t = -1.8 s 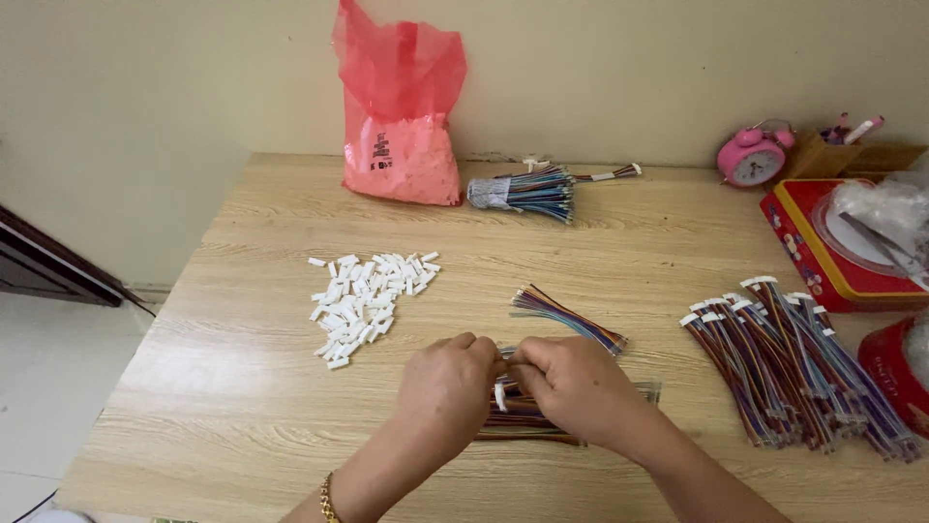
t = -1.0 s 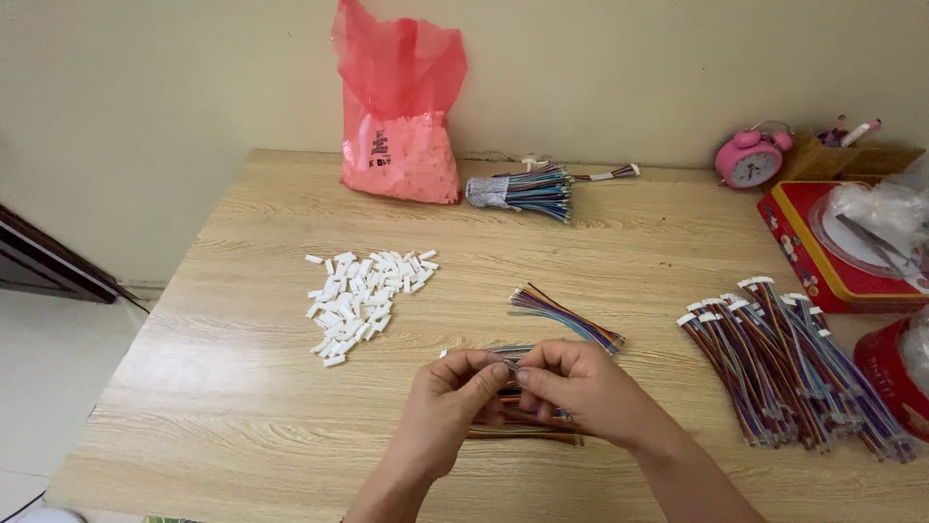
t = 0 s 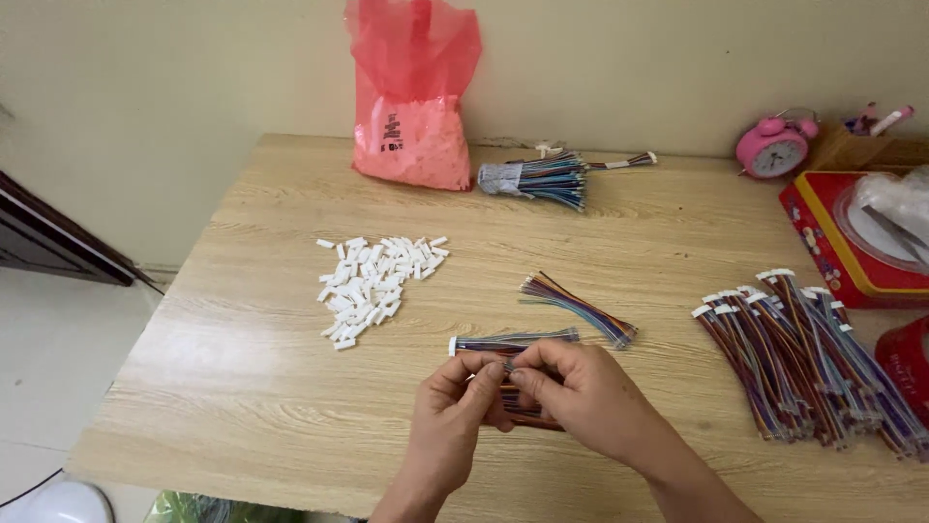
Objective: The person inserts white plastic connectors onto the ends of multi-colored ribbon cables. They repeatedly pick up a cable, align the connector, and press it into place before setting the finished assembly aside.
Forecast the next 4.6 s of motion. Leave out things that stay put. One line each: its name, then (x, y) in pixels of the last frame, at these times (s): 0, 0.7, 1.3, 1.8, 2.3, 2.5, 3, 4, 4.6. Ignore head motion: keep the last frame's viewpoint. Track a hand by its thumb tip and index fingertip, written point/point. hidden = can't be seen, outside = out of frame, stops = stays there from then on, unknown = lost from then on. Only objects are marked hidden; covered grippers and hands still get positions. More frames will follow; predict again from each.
multi-colored ribbon cable with white connector: (540, 404) (537, 415) (519, 417) (522, 391) (521, 386) (518, 386) (516, 387) (525, 404) (528, 406)
left hand: (494, 368)/(507, 370) (478, 370)/(498, 361) (465, 373)/(478, 376) (469, 345)/(485, 344) (473, 343)/(487, 346) (466, 343)/(482, 351) (463, 344)/(485, 344) (478, 353)/(487, 356) (481, 345)/(488, 356)
right hand: (516, 375)/(514, 382) (513, 380)/(514, 388) (489, 382)/(489, 387) (493, 352)/(498, 359) (498, 346)/(501, 359) (498, 346)/(500, 358) (496, 350)/(498, 364) (498, 352)/(496, 369) (497, 357)/(494, 371)

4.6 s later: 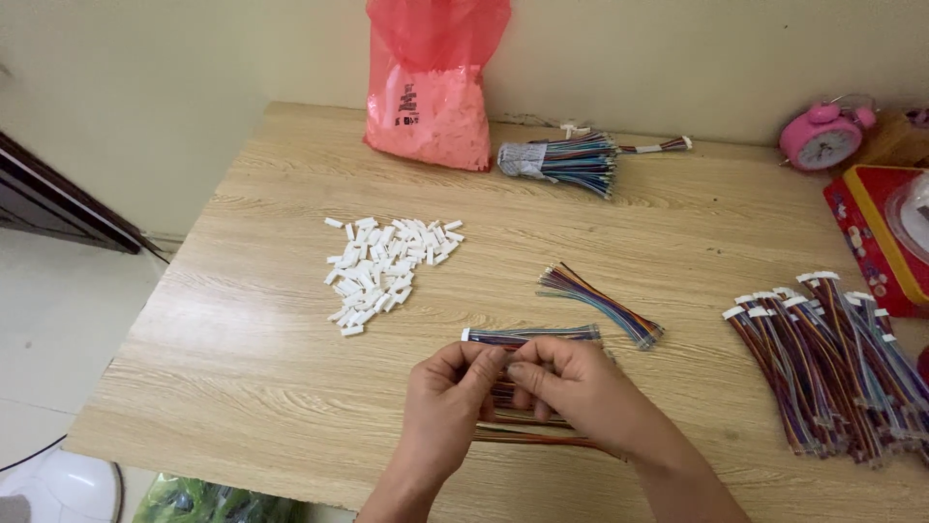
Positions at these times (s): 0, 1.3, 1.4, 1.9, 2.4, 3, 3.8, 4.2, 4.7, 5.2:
multi-colored ribbon cable with white connector: (546, 421) (532, 375) (532, 373) (523, 366) (530, 337) (488, 350) (508, 352) (507, 350) (520, 363) (515, 370)
left hand: (497, 352)/(504, 364) (448, 324)/(457, 334) (448, 326)/(457, 333) (440, 314)/(450, 319) (461, 340)/(440, 318) (523, 363)/(531, 370) (491, 348)/(494, 355) (505, 354)/(507, 347) (493, 353)/(497, 367) (489, 349)/(494, 358)
right hand: (514, 367)/(511, 381) (579, 383)/(577, 383) (582, 377)/(585, 387) (577, 377)/(578, 387) (565, 352)/(564, 362) (537, 368)/(533, 375) (537, 368)/(537, 348) (518, 359)/(524, 355) (536, 375)/(538, 366) (526, 377)/(532, 380)

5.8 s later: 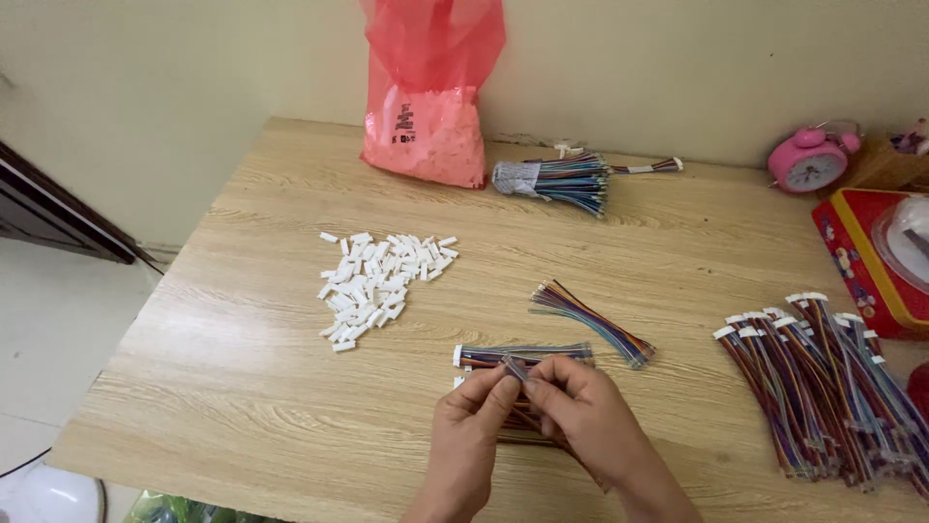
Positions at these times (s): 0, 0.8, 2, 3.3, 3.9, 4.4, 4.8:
left hand: (512, 383)/(521, 372) (504, 380)/(512, 381) (505, 382)/(518, 382) (492, 373)/(510, 381) (491, 368)/(510, 387) (505, 380)/(511, 379) (503, 377)/(514, 381)

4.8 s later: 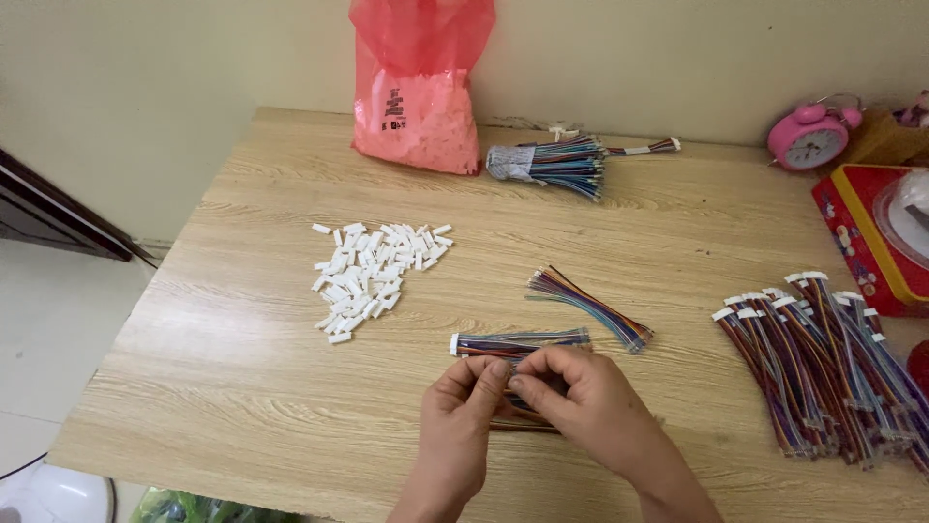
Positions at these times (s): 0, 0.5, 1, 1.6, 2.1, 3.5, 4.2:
multi-colored ribbon cable with white connector: (559, 401) (576, 407) (583, 414) (604, 456) (606, 460) (593, 443) (620, 441)
left hand: (498, 365)/(509, 369) (504, 376)/(509, 376) (491, 393)/(499, 387) (471, 485)/(467, 463) (494, 511)/(511, 462) (490, 465)/(488, 452) (507, 441)/(501, 433)
right hand: (515, 381)/(520, 384) (522, 382)/(531, 382) (521, 398)/(529, 395) (526, 455)/(537, 455) (528, 464)/(538, 461) (522, 451)/(534, 442) (531, 444)/(546, 439)

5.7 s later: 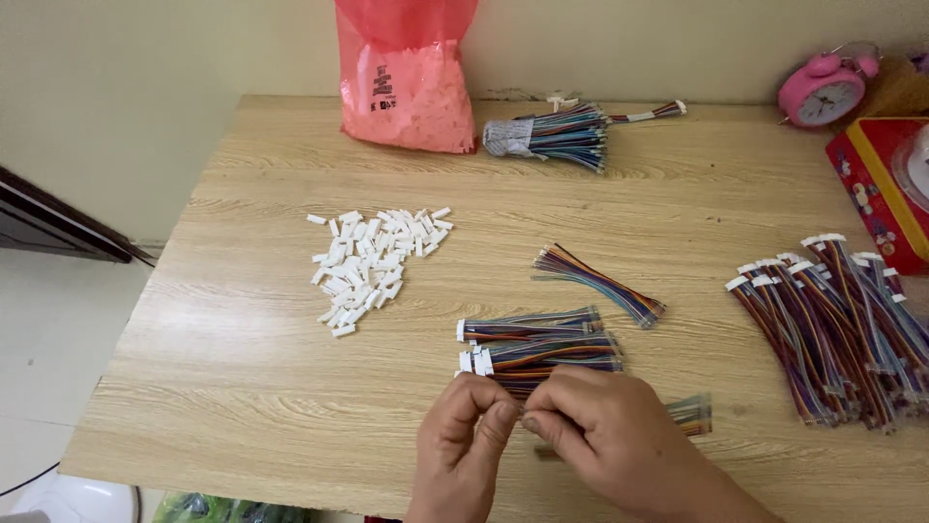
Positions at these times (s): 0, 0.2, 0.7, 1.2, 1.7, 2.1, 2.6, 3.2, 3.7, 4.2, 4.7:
multi-colored ribbon cable with white connector: (610, 424) (597, 436) (580, 416) (583, 403) (570, 401) (577, 407) (575, 398) (581, 407) stops
left hand: (512, 406)/(510, 416) (504, 393)/(512, 404) (503, 387)/(513, 386) (505, 379)/(518, 379) (500, 365)/(513, 373) (499, 419)/(505, 408) (504, 385)/(517, 380) (497, 380)/(513, 383) (500, 382)/(514, 385) (502, 387)/(512, 386) (507, 393)/(517, 386)
right hand: (531, 421)/(544, 416) (526, 408)/(538, 406) (522, 388)/(522, 386) (522, 392)/(527, 393) (521, 377)/(524, 388) (537, 362)/(540, 377) (540, 376)/(541, 387) (529, 391)/(543, 399) (534, 394)/(546, 400) (534, 389)/(546, 399) (533, 397)/(547, 400)

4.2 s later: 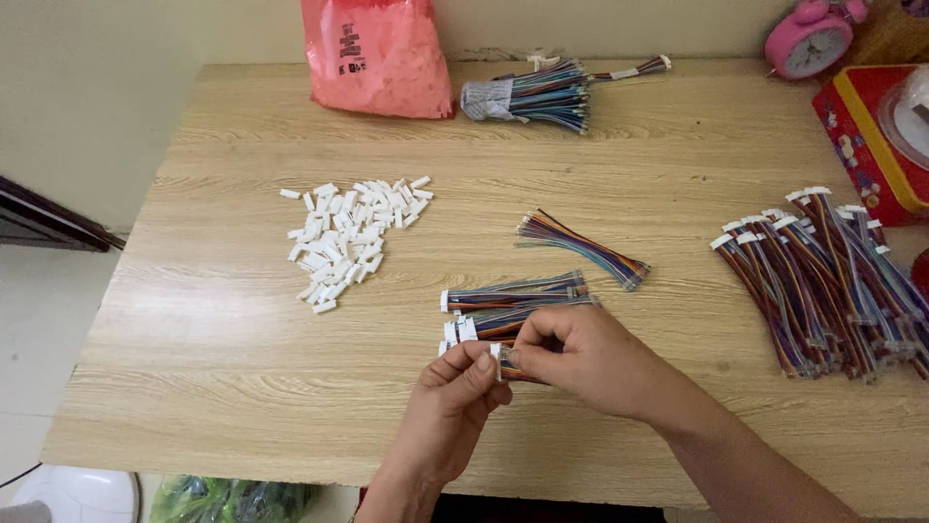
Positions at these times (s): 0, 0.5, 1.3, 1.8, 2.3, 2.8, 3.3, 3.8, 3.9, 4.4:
multi-colored ribbon cable with white connector: (566, 372) (565, 376) (579, 373) (577, 373) (592, 374) (595, 373) (578, 382) (579, 378) (585, 377) (563, 384)
left hand: (487, 357)/(496, 356) (491, 363)/(502, 356) (495, 365)/(507, 363) (495, 368)/(502, 359) (500, 371)/(509, 363) (504, 367)/(512, 361) (494, 372)/(501, 362) (495, 368)/(504, 358) stops

